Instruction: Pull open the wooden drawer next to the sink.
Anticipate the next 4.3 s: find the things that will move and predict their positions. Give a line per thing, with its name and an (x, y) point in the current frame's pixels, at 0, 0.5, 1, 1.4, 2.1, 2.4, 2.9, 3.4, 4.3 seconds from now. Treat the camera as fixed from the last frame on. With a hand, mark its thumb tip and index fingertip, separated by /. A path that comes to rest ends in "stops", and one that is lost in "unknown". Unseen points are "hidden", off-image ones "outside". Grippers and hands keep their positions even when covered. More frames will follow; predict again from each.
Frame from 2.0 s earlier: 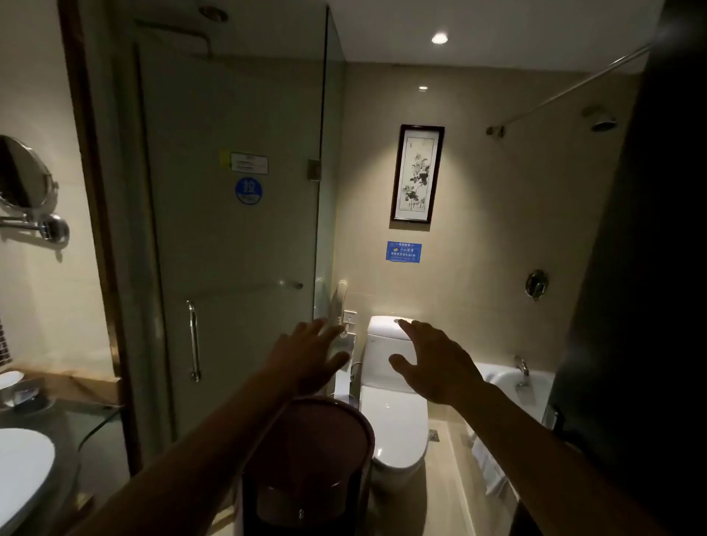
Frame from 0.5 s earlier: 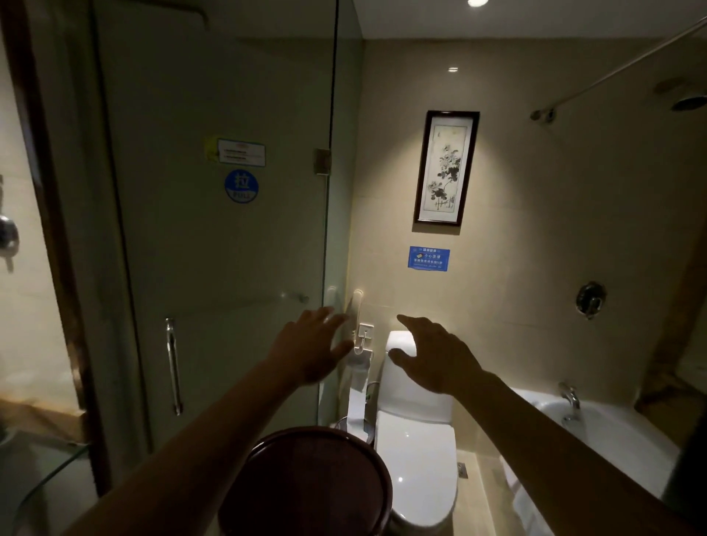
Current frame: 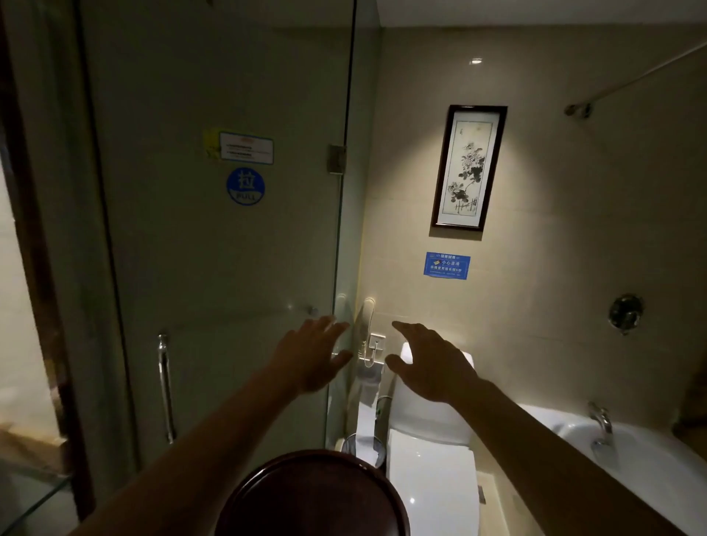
left hand: (352, 351)/(348, 319) (346, 318)/(343, 293) (340, 294)/(337, 275) (334, 280)/(333, 265) (333, 321)/(327, 304) (328, 362)/(322, 342) outside/(307, 511) outside outside
right hand: (385, 352)/(393, 319) (376, 325)/(382, 298) (356, 300)/(362, 278) (351, 284)/(357, 265) (354, 327)/(358, 305) (356, 367)/(360, 342) outside/(323, 520) outside outside

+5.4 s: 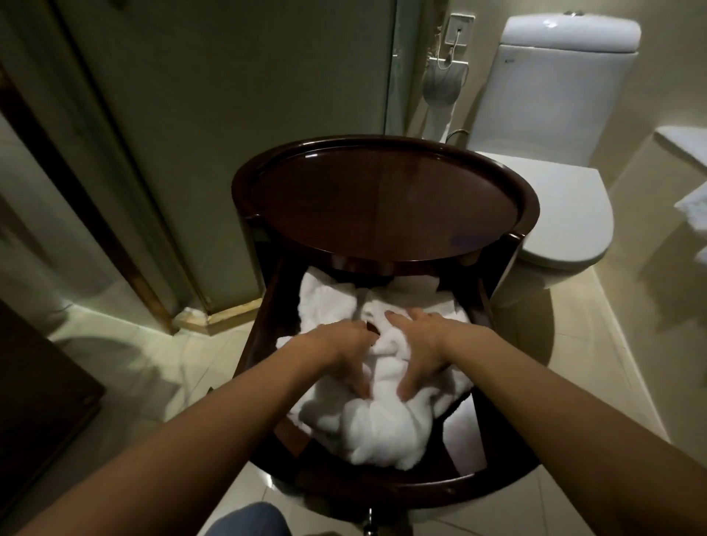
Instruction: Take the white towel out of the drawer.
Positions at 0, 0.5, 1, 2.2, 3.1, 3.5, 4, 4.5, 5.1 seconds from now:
dark wooden drawer: (372, 425) (372, 425) (372, 425) (372, 425) (378, 348) (380, 295) (386, 271) (379, 195) hidden
white hand towel: (378, 381) (384, 378) (432, 71) (383, 187) (383, 187) (383, 187) (383, 187) (384, 187) (382, 220)
left hand: (370, 397)/(374, 354) (370, 371)/(375, 336) (415, 45)/(421, 33) (409, 236)/(400, 209) (361, 418)/(382, 343) (366, 297)/(383, 242) (367, 270)/(381, 242) (372, 164)/(371, 125) (373, 178)/(376, 167)
right hand: (400, 400)/(384, 310) (388, 368)/(384, 340) outside/(430, 17) (438, 234)/(410, 201) (402, 425)/(394, 343) (412, 327)/(402, 259) (410, 305)/(397, 246) (399, 162)/(408, 117) (390, 175)/(388, 167)

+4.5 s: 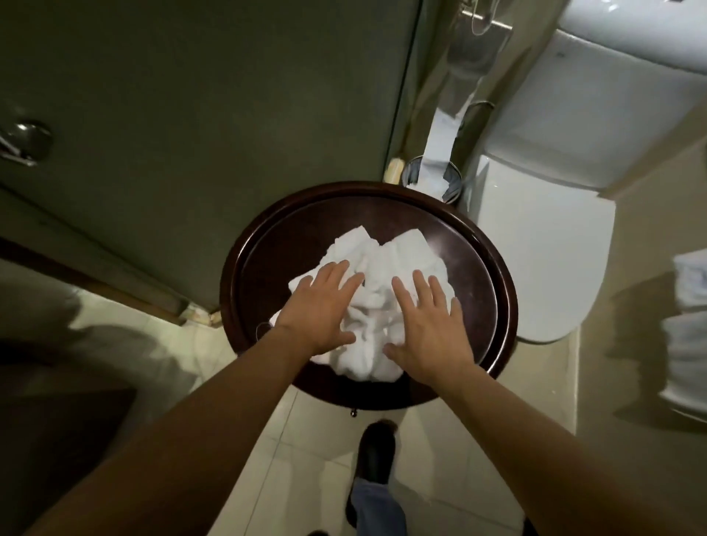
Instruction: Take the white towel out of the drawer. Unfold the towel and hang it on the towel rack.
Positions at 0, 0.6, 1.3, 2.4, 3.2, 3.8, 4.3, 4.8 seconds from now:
white hand towel: (370, 307) (369, 308) outside outside outside outside hidden hidden
left hand: (356, 333)/(360, 270) (361, 292)/(366, 263) outside outside outside unknown
right hand: (381, 338)/(398, 274) (378, 295)/(378, 265) outside outside outside unknown

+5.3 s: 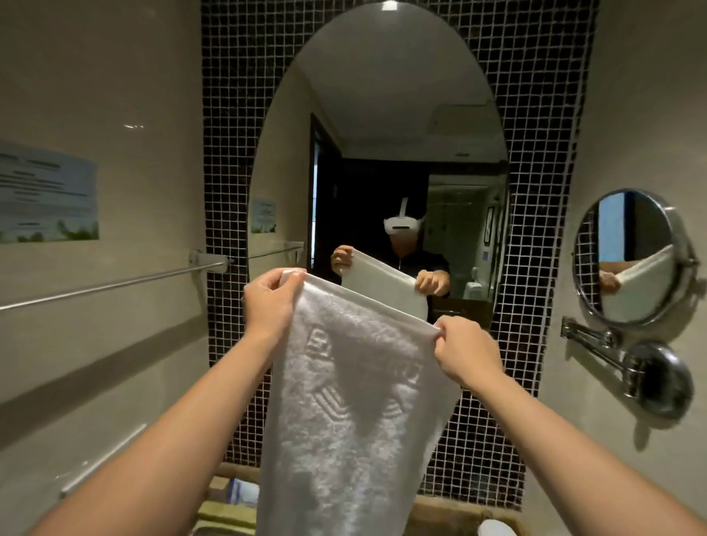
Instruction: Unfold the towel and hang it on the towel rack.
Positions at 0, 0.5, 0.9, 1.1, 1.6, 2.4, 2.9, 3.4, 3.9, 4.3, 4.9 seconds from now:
white hand towel: (351, 409) (359, 417) (356, 407) (357, 423) (359, 442) (354, 450) (371, 440) (305, 406) (202, 370) (115, 352) (3, 460)
left hand: (301, 272)/(303, 284) (284, 281)/(279, 292) (273, 281)/(266, 294) (276, 320)/(267, 327) (352, 337)/(348, 341) (365, 342)/(366, 350) (340, 393)/(343, 388) (252, 279)/(250, 288) (154, 221)/(167, 216) (58, 212)/(11, 147) outside
right hand: (442, 334)/(437, 338) (463, 302)/(459, 308) (454, 289)/(461, 302) (453, 300)/(452, 313) (374, 336)/(371, 345) (361, 351)/(357, 349) (385, 324)/(373, 325) (344, 266)/(344, 267) (265, 218)/(256, 219) (146, 183)/(149, 162) (12, 275)/(34, 302)

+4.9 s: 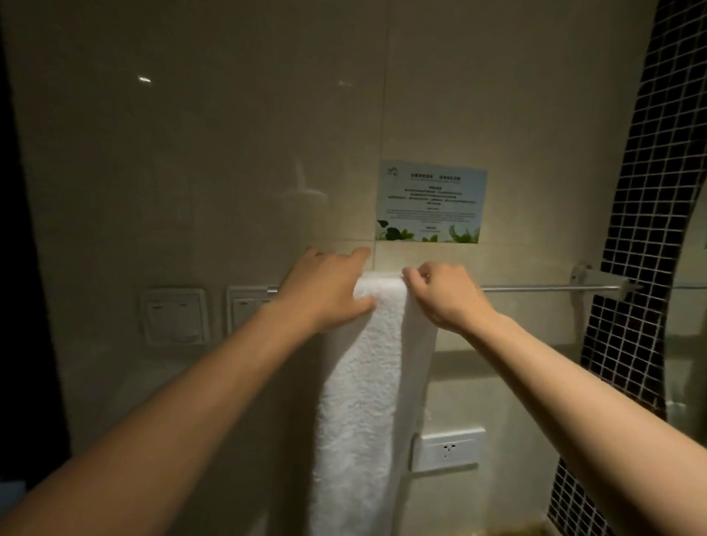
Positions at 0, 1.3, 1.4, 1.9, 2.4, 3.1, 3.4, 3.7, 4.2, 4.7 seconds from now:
white hand towel: (370, 398) (423, 399) (413, 407) (395, 384) (400, 386) (408, 385) (405, 386) (388, 373) (414, 374) (388, 375)
left hand: (382, 297)/(374, 251) (391, 346)/(395, 343) (392, 359)/(398, 352) (398, 267)/(393, 257) (379, 309)/(383, 286) (378, 303)/(372, 264) (361, 289)/(370, 277) (362, 302)/(364, 282) (338, 275)/(352, 291) (427, 325)/(432, 291)
right hand: (407, 267)/(418, 289) (452, 268)/(469, 268) (464, 294)/(479, 297) (455, 253)/(454, 261) (478, 281)/(483, 286) (458, 279)/(458, 282) (455, 278)/(458, 284) (453, 293)/(458, 299) (442, 276)/(447, 282) (467, 327)/(480, 298)

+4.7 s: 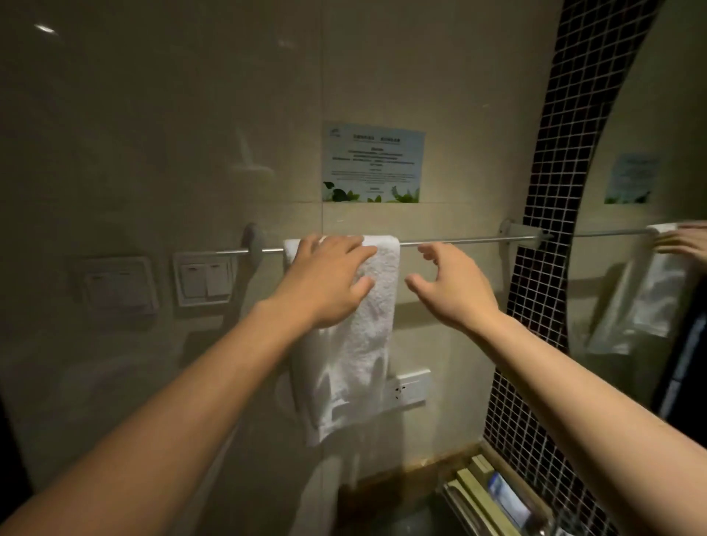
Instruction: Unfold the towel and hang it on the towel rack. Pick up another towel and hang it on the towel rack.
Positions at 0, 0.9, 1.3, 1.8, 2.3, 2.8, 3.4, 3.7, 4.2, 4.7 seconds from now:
white hand towel: (342, 332) hidden hidden hidden (344, 310) stops
white hand towel: hidden outside outside outside outside (514, 527) (515, 503) outside (486, 535) (547, 535)
left hand: (371, 274)/(375, 245) outside outside outside (584, 517)/(577, 508) (453, 333)/(445, 330) (451, 348)/(431, 356) (529, 364)/(515, 375) (517, 354)/(515, 370) (557, 378)/(558, 339)
right hand: (407, 275)/(419, 250) outside outside outside outside outside/(697, 415) outside (573, 355)/(611, 408) (518, 374)/(553, 416) (559, 349)/(565, 376)

